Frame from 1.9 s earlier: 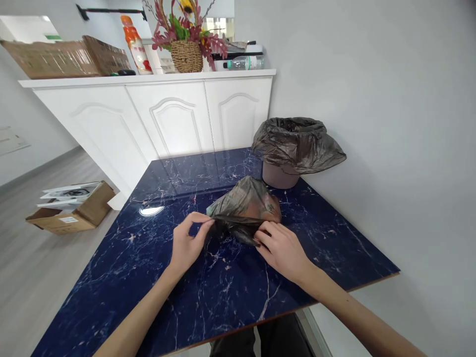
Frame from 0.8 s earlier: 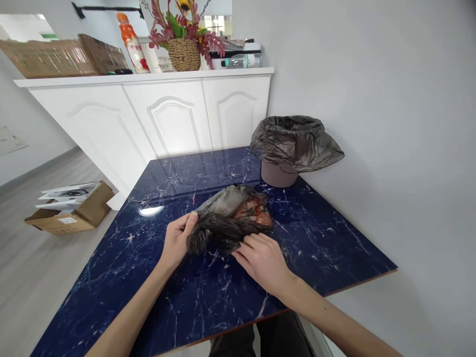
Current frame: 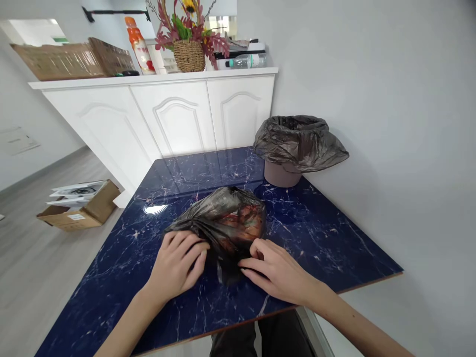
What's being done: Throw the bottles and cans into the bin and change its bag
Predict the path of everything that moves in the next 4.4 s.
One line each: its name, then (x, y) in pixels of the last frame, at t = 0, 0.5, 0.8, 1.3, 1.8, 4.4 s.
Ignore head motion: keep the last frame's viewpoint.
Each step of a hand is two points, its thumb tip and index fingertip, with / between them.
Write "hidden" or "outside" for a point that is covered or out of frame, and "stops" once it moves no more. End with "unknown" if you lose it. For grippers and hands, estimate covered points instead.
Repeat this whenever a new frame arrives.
loose black plastic bag: (222, 226) (225, 239) (224, 223) (222, 229) (220, 233) (218, 234)
orange soda can: (220, 242) (220, 242) (220, 242) (204, 236) (129, 224) (131, 223)
left hand: (199, 249)/(204, 249) (204, 205)/(207, 197) (201, 207)/(198, 202) (204, 250)/(192, 226) (139, 219)/(114, 219) unknown
right hand: (247, 269)/(243, 266) (252, 252)/(252, 246) (265, 241)/(265, 238) (266, 247)/(262, 242) (266, 248)/(260, 242) (268, 233)/(266, 235)

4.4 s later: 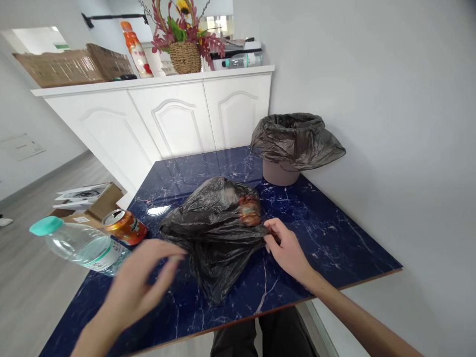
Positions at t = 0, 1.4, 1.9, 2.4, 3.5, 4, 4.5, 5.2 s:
loose black plastic bag: (216, 233) (226, 227) (224, 226) (223, 226) (226, 233) (226, 237) (218, 233) (219, 230)
orange soda can: hidden (158, 252) (133, 263) (84, 286) stops
clear bottle with teal cap: hidden hidden hidden hidden (205, 210) (171, 234) (157, 235) (135, 235)
right hand: (264, 232)/(263, 233) (275, 218)/(277, 219) (274, 220)/(276, 220) (273, 220)/(276, 220) (274, 221)/(277, 218) (277, 220)/(279, 218) (285, 217)/(287, 214) (290, 217)/(292, 213)

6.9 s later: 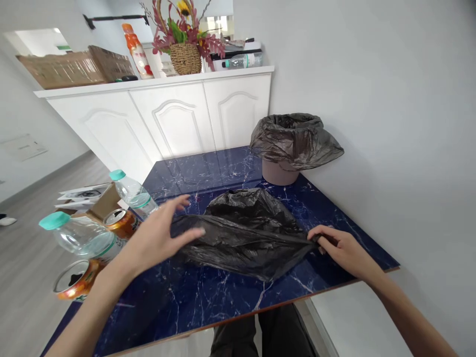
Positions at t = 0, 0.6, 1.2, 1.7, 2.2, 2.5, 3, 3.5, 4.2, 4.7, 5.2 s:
loose black plastic bag: (244, 236) (252, 264) (250, 262) (246, 225) (231, 222) (227, 227) (245, 238) (244, 233) (244, 239) (238, 234) (281, 211)
left hand: (199, 225)/(191, 203) (234, 227)/(236, 214) (202, 283)/(207, 245) (203, 232)/(201, 230) (195, 237)/(185, 227) (195, 247)/(187, 247) (233, 273)/(238, 241) (239, 266)/(236, 235) (222, 239)/(220, 244) (216, 241)/(212, 220) (203, 224)/(203, 221)
right hand: (315, 238)/(310, 242) (264, 264)/(269, 272) (300, 302)/(277, 302) (290, 223)/(294, 199) (247, 222)/(244, 208) (238, 250)/(238, 215) (245, 231)/(237, 229) (243, 274)/(245, 229) (269, 231)/(268, 214) (226, 258)/(222, 237) (277, 219)/(273, 208)

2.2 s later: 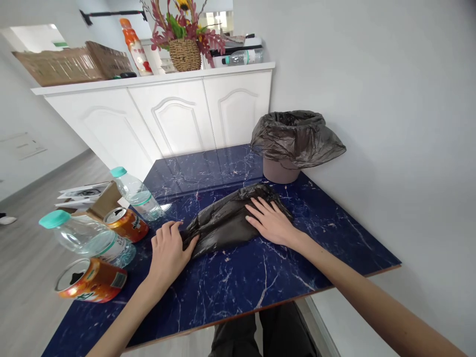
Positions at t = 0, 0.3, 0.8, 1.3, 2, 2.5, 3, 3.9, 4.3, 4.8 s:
loose black plastic bag: (232, 220) (228, 224) (247, 235) (245, 230) (245, 236) (239, 232) (282, 208) (306, 202) stops
left hand: (196, 235)/(186, 225) (196, 245)/(188, 245) (235, 271)/(240, 238) (240, 264)/(237, 233) (223, 237)/(221, 242) (217, 239)/(213, 218) (204, 221)/(204, 219) (208, 220)/(209, 218) stops
right hand: (248, 219)/(245, 206) (239, 248)/(239, 212) (246, 228)/(238, 227) (244, 271)/(246, 227) (271, 229)/(270, 211) (227, 256)/(223, 235) (278, 217)/(274, 205) (245, 209)/(241, 211) stops

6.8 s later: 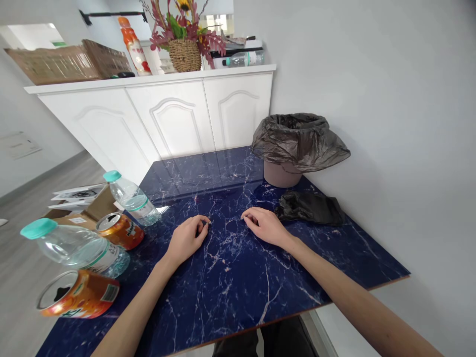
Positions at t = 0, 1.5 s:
mauve plastic bin: (283, 168) (234, 222)
black bin liner: (299, 142) (222, 192)
left hand: (207, 225)/(209, 224) (191, 220)/(190, 221)
right hand: (246, 218)/(243, 221) (259, 201)/(255, 197)

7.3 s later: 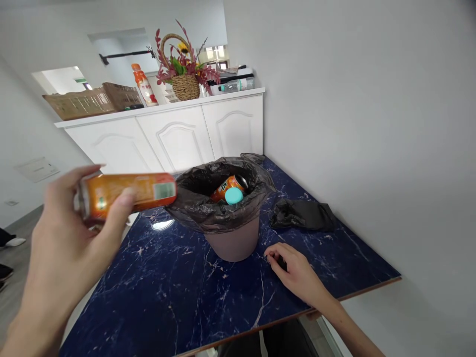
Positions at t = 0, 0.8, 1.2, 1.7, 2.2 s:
black bin liner: (222, 194) (222, 194) (214, 199) (212, 196) (210, 196)
right hand: (271, 256)/(267, 260) (270, 255)/(266, 259) (267, 175)/(269, 180) (244, 161)/(256, 171) (269, 151)/(271, 168)

